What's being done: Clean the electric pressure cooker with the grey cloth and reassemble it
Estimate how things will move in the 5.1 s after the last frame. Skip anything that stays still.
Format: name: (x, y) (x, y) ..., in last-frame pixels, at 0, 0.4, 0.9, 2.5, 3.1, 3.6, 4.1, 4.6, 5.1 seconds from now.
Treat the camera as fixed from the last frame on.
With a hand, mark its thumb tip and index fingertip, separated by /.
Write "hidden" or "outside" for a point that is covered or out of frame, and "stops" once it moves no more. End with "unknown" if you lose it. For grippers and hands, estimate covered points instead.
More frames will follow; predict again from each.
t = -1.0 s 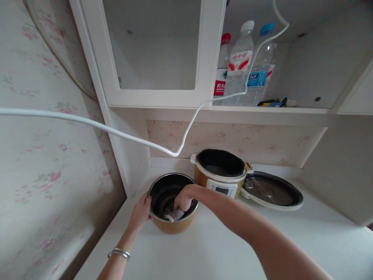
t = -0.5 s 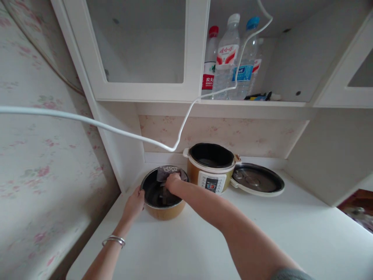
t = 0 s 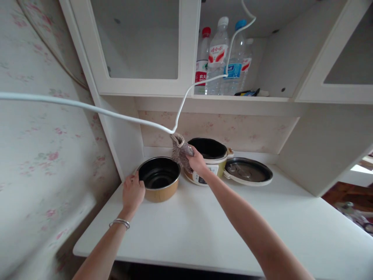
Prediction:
grey cloth: (173, 172) (181, 177) (182, 177) (181, 180) (178, 182) (183, 189) stops
gold and black inner pot: (159, 178) (162, 179) (163, 172) stops
left hand: (140, 180)/(138, 172) (155, 186)/(149, 178) (176, 194)/(179, 180) (152, 180)/(154, 173) (161, 191)/(161, 181) (188, 201)/(183, 191) (184, 201)/(181, 195) (180, 200)/(179, 197) (180, 200)/(179, 198)

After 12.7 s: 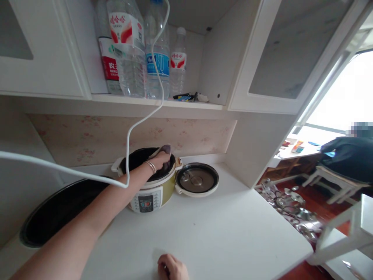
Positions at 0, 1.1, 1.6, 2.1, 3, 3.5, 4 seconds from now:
grey cloth: (163, 159) (148, 164) (161, 163) (165, 150) (192, 251) (197, 248) (183, 260)
left hand: (172, 160)/(171, 163) (152, 162)/(151, 165) (166, 163)/(167, 160) (170, 147)/(170, 144) (177, 246)/(179, 245) outside outside

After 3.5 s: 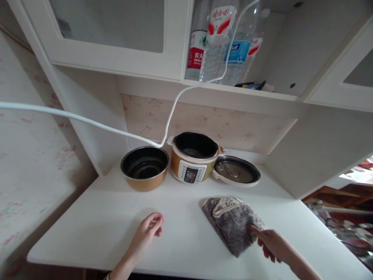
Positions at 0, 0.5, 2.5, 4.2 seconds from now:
gold and black inner pot: (145, 167) (145, 167) (180, 122) (195, 146)
left hand: (164, 218)/(163, 219) (154, 217)/(154, 217) unknown
right hand: (248, 224)/(259, 242) (183, 198)/(185, 202) (197, 130)/(196, 129) (217, 156)/(215, 155)

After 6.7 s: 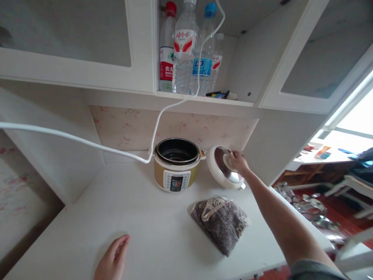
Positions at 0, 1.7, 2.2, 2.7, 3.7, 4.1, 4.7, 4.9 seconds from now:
round pressure cooker lid: (225, 167) (178, 147) (178, 149) (177, 151) stops
right hand: (230, 154)/(231, 152) (173, 137)/(170, 135) (173, 140)/(171, 137) (169, 137)/(170, 135) (173, 135)/(175, 134) (172, 138)/(173, 135) (172, 140)/(172, 137) (172, 141)/(171, 138)

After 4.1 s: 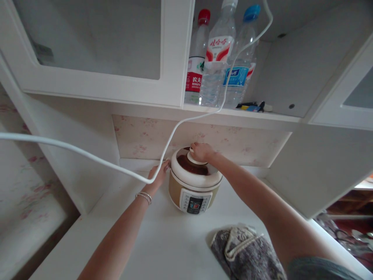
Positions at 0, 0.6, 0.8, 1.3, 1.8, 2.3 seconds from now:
grey cloth: (247, 254) (247, 254) (247, 254) (247, 254) (260, 275) (248, 276)
left hand: (168, 167)/(170, 161) (168, 165)/(169, 161) (168, 166)/(169, 161) (167, 178)/(168, 165) outside/(257, 279) outside/(258, 265)
right hand: (191, 152)/(192, 149) (191, 154)/(191, 151) (191, 155)/(190, 152) (217, 171)/(213, 167) (266, 236)/(259, 222) (244, 245)/(234, 237)

